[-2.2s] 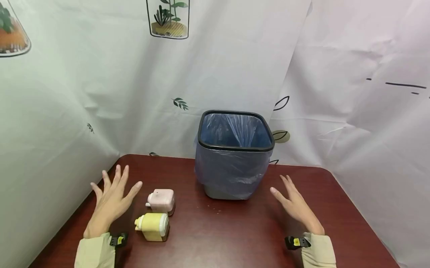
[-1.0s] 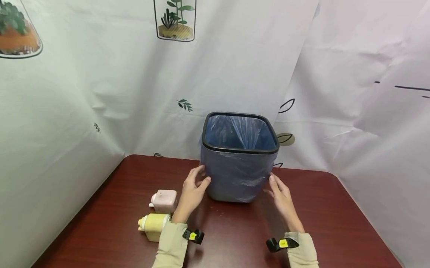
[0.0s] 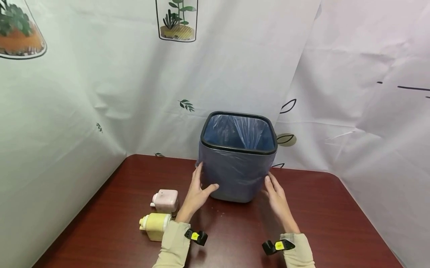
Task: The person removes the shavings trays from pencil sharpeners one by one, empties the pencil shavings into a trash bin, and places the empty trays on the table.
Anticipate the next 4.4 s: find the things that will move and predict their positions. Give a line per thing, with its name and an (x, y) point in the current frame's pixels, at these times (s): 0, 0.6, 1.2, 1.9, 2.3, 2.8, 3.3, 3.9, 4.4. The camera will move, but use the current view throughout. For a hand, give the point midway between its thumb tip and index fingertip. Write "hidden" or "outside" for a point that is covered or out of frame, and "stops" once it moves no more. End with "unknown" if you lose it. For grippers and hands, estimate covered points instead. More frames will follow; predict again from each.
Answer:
trash bin with blue liner and black rim: (236, 156) (241, 159) (240, 167) (240, 171) stops
pink pencil sharpener: (166, 201) (166, 201) (166, 201) (166, 201) (166, 201) (166, 201) (166, 201) (173, 202) (185, 207)
left hand: (206, 174) (209, 179) (205, 190) (204, 196) (193, 188) (164, 198) (166, 198) (167, 199) (182, 203)
right hand: (265, 175) (272, 175) (274, 182) (277, 186) (291, 177) (286, 189) (215, 208) (196, 221) (193, 220)

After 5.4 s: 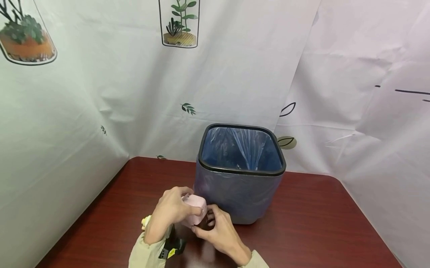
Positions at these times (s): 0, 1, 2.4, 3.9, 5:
pink pencil sharpener: (193, 208) (192, 208) (180, 201) (171, 201) (170, 202)
clear pinkish shavings tray: hidden (200, 223) (199, 218) (202, 217) (215, 212)
left hand: (193, 206) (191, 205) (180, 195) (166, 198) (165, 201)
right hand: (193, 223) (193, 224) (196, 221) (202, 220) (219, 216)

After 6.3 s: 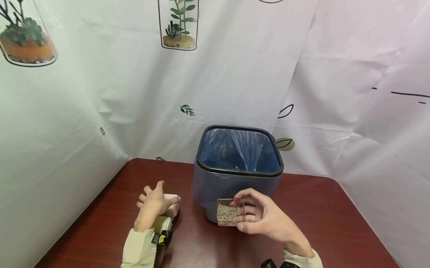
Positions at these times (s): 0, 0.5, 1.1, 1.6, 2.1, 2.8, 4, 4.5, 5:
clear pinkish shavings tray: (230, 212) (244, 207) (247, 206) (251, 204) (254, 203) (258, 199) (261, 166) (257, 159) (254, 154)
left hand: (166, 191) (182, 165) (202, 161) (204, 164) stops
right hand: (235, 214) (249, 210) (252, 208) (257, 206) (260, 205) (268, 199) (266, 166) (262, 159) (258, 156)

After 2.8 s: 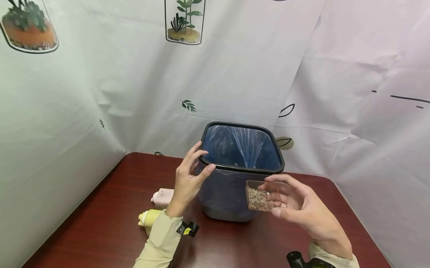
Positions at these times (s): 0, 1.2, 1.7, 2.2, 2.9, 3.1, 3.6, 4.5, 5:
clear pinkish shavings tray: (261, 196) (264, 164) (261, 156) (258, 152) (256, 151) stops
right hand: (270, 196) (270, 164) (265, 157) (261, 154) (257, 152) (256, 151) (254, 151) stops

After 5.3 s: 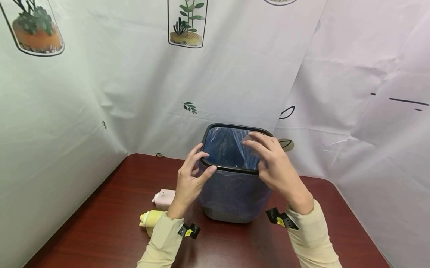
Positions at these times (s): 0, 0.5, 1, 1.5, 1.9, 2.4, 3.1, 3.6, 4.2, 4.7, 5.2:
clear pinkish shavings tray: (255, 149) (255, 150) (255, 150) (255, 150) (256, 149) (261, 146) (262, 151) (266, 164) (264, 175) (261, 183) (260, 187)
right hand: (254, 152) (254, 152) (254, 151) (253, 151) (254, 152) (260, 148) (269, 152) (273, 165) (271, 177) (268, 184) (267, 190)

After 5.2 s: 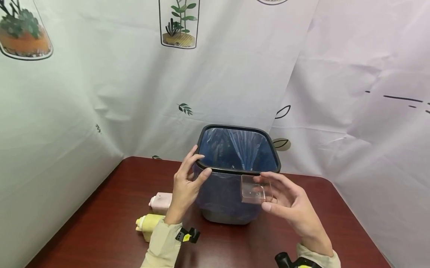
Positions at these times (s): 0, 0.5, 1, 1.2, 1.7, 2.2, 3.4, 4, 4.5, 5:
clear pinkish shavings tray: (256, 189) (242, 202) (232, 207) (229, 209) (219, 214) (216, 220) (212, 237) stops
right hand: (263, 191) (249, 204) (239, 210) (234, 212) (224, 217) (219, 223) (212, 241) (211, 242) (212, 243) (215, 245)

